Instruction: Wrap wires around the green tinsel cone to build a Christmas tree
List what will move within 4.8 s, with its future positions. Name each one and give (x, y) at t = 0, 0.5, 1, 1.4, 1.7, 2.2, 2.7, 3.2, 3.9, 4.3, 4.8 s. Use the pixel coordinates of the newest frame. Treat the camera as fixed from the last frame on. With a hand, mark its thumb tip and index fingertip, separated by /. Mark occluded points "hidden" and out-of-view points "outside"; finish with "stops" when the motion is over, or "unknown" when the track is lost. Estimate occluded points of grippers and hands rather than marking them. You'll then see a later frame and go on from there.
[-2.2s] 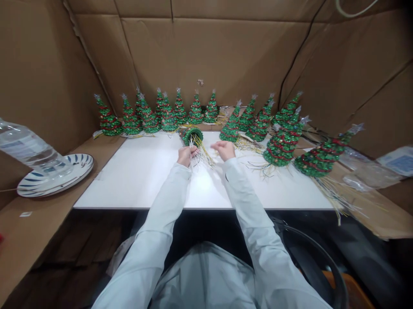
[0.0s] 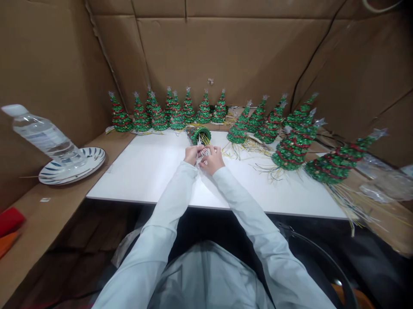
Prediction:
right hand: (200, 162)/(201, 163) (202, 162)/(202, 162) (205, 157)/(206, 158) (230, 147)/(234, 135) (200, 159)/(201, 161) (199, 168)/(199, 168) (198, 161)/(198, 163) (215, 154)/(212, 154) (216, 158)/(216, 158) (219, 154)/(217, 148) (200, 166)/(200, 166)

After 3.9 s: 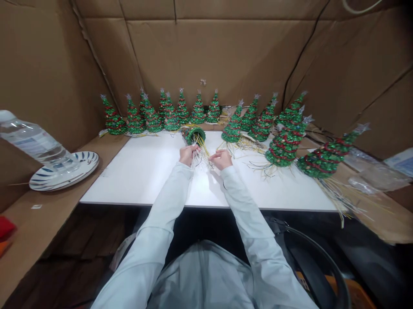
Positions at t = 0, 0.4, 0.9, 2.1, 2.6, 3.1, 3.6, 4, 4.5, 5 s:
right hand: (211, 157)/(211, 157) (214, 153)/(211, 147) (195, 166)/(195, 165) (214, 150)/(214, 156) (192, 159)/(195, 163) (194, 164)/(196, 161) (199, 159)/(199, 160) (201, 157)/(200, 160) (214, 150)/(213, 152) (221, 145)/(219, 140)

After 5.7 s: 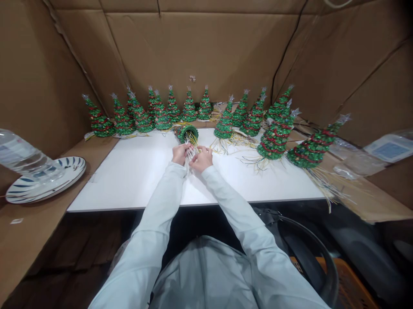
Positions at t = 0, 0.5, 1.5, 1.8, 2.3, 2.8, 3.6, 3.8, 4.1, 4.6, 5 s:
left hand: (191, 145)/(189, 144) (191, 144)/(189, 144) (191, 145)/(190, 145) (192, 145)/(190, 145) (192, 144)/(190, 143) (191, 145)/(190, 144) (194, 146)/(192, 144) (195, 148)/(193, 146) (194, 151)/(192, 149) (195, 154)/(191, 156) (192, 147)/(193, 143)
right hand: (191, 163)/(191, 164) (194, 164)/(195, 163) (185, 167)/(188, 164) (185, 167)/(188, 164) (186, 161)/(188, 159) (191, 164)/(193, 163) (221, 142)/(217, 137) (198, 146)/(195, 145) (199, 146)/(196, 144) (190, 143)/(190, 145) (196, 142)/(195, 138)

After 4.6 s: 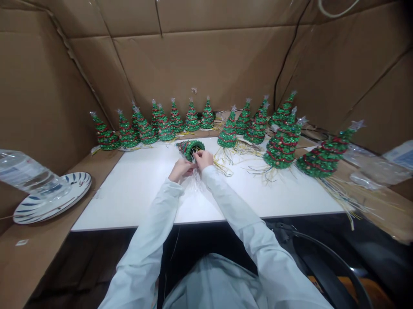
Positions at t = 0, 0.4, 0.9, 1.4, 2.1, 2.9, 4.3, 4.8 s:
left hand: (199, 166)/(195, 168) (195, 159)/(196, 154) (196, 159)/(199, 157) (179, 142)/(181, 139) (190, 151)/(189, 148) (191, 151)/(190, 149) (175, 142)/(175, 141) (177, 143)/(176, 143)
right hand: (194, 154)/(194, 156) (200, 153)/(199, 149) (201, 148)/(201, 146) (209, 138)/(209, 139) (192, 154)/(192, 154) (192, 156)/(191, 156) (196, 159)/(193, 157) (195, 162)/(193, 158)

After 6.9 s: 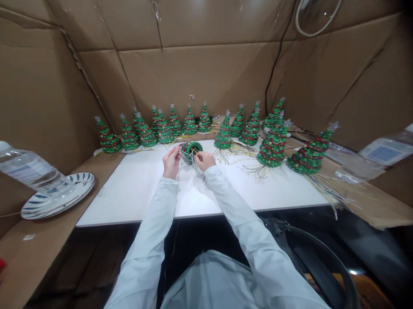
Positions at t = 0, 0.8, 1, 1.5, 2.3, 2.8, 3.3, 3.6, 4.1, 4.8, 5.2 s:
left hand: (180, 146)/(179, 146) (173, 144)/(171, 144) (180, 146)/(179, 146) (181, 146)/(179, 146) (181, 147)/(180, 147) (183, 148)/(182, 148) (186, 150)/(186, 149) (186, 149)/(185, 148) (187, 150)/(185, 148) (191, 152)/(190, 151) (191, 153)/(191, 152)
right hand: (195, 157)/(194, 158) (191, 163)/(189, 160) (189, 161)/(189, 159) (192, 163)/(193, 162) (190, 169)/(188, 163) (182, 165)/(181, 164) (192, 158)/(189, 155) (193, 157)/(190, 153) (193, 158)/(189, 154) (190, 157)/(190, 158) (190, 157)/(190, 160)

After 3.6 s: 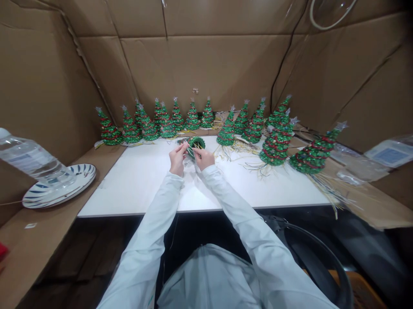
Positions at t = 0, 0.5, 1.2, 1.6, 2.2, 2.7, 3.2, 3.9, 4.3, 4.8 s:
left hand: (189, 144)/(187, 143) (190, 145)/(188, 143) (194, 147)/(193, 146) (193, 149)/(193, 147) (178, 140)/(180, 140) (179, 140)/(180, 140) stops
right hand: (195, 153)/(192, 149) (195, 154)/(191, 149) (192, 152)/(192, 154) (192, 152)/(192, 155) (193, 161)/(198, 162) (201, 158)/(203, 159) unknown

